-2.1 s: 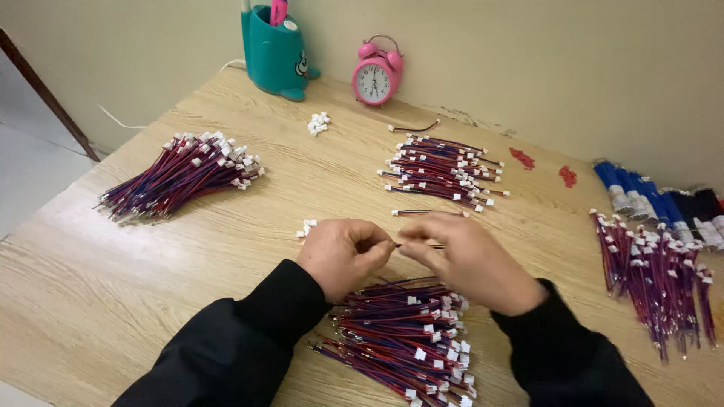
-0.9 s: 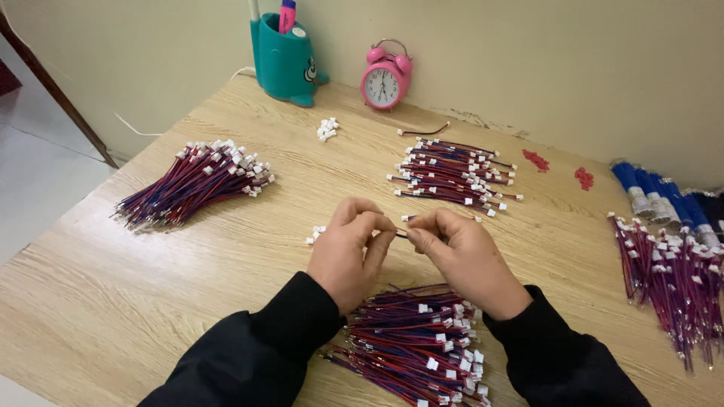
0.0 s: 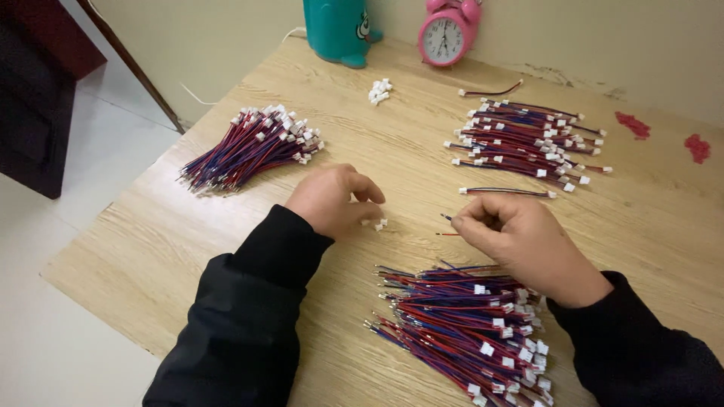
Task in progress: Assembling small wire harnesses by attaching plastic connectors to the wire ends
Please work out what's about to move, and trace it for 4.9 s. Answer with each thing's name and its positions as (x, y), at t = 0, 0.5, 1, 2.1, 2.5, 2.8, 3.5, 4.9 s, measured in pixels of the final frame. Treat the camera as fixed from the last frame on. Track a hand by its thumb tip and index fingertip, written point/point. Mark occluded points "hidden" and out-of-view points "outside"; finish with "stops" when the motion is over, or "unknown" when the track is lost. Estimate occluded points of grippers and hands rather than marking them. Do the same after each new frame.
left hand: (379, 211)/(378, 199) (393, 219)/(388, 213) (434, 218)/(434, 210) (435, 212)/(440, 204) (436, 215)/(440, 207) stops
right hand: (460, 221)/(455, 226) (458, 232)/(450, 234) (462, 216)/(454, 221) (469, 220)/(465, 222) (464, 219)/(462, 222) (465, 220)/(464, 222) (465, 221)/(468, 227) (466, 222)/(471, 228)

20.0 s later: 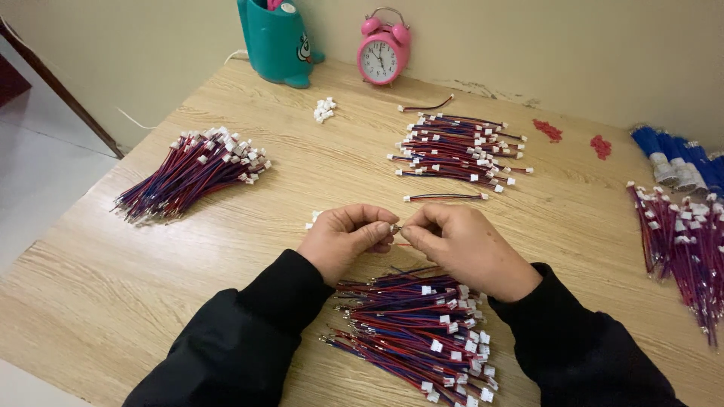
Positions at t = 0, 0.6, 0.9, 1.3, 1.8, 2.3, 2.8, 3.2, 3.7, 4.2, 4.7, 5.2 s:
left hand: (390, 226)/(394, 219) (387, 225)/(391, 217) (387, 224)/(388, 209) (390, 223)/(388, 205) (392, 221)/(394, 218) (389, 225)/(391, 218) (394, 221)/(396, 218) (394, 221)/(395, 220) (391, 219)/(393, 215) (383, 209)/(389, 213) (384, 214)/(392, 212) (386, 215)/(397, 219)

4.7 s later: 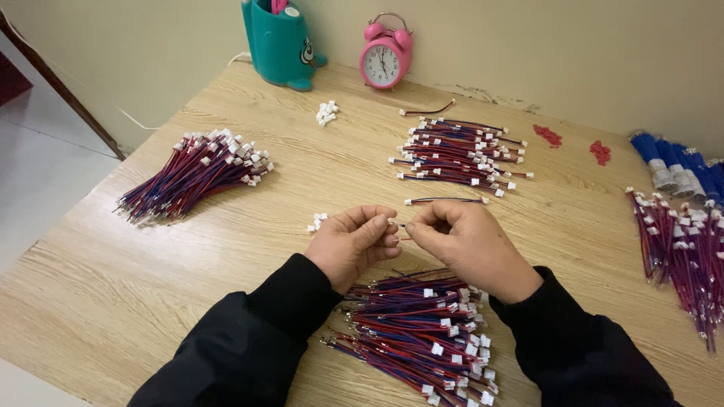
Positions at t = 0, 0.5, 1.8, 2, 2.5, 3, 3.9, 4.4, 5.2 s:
left hand: (385, 218)/(394, 215) (388, 219)/(399, 223) (391, 227)/(396, 232) (392, 229)/(398, 234) (385, 217)/(391, 221) (383, 212)/(391, 216) stops
right hand: (413, 228)/(411, 232) (412, 231)/(415, 237) (410, 234)/(415, 240) (405, 237)/(409, 241) (404, 233)/(403, 230) (400, 230)/(402, 229) (403, 222)/(408, 225) (398, 219)/(403, 226) (403, 224)/(407, 227)

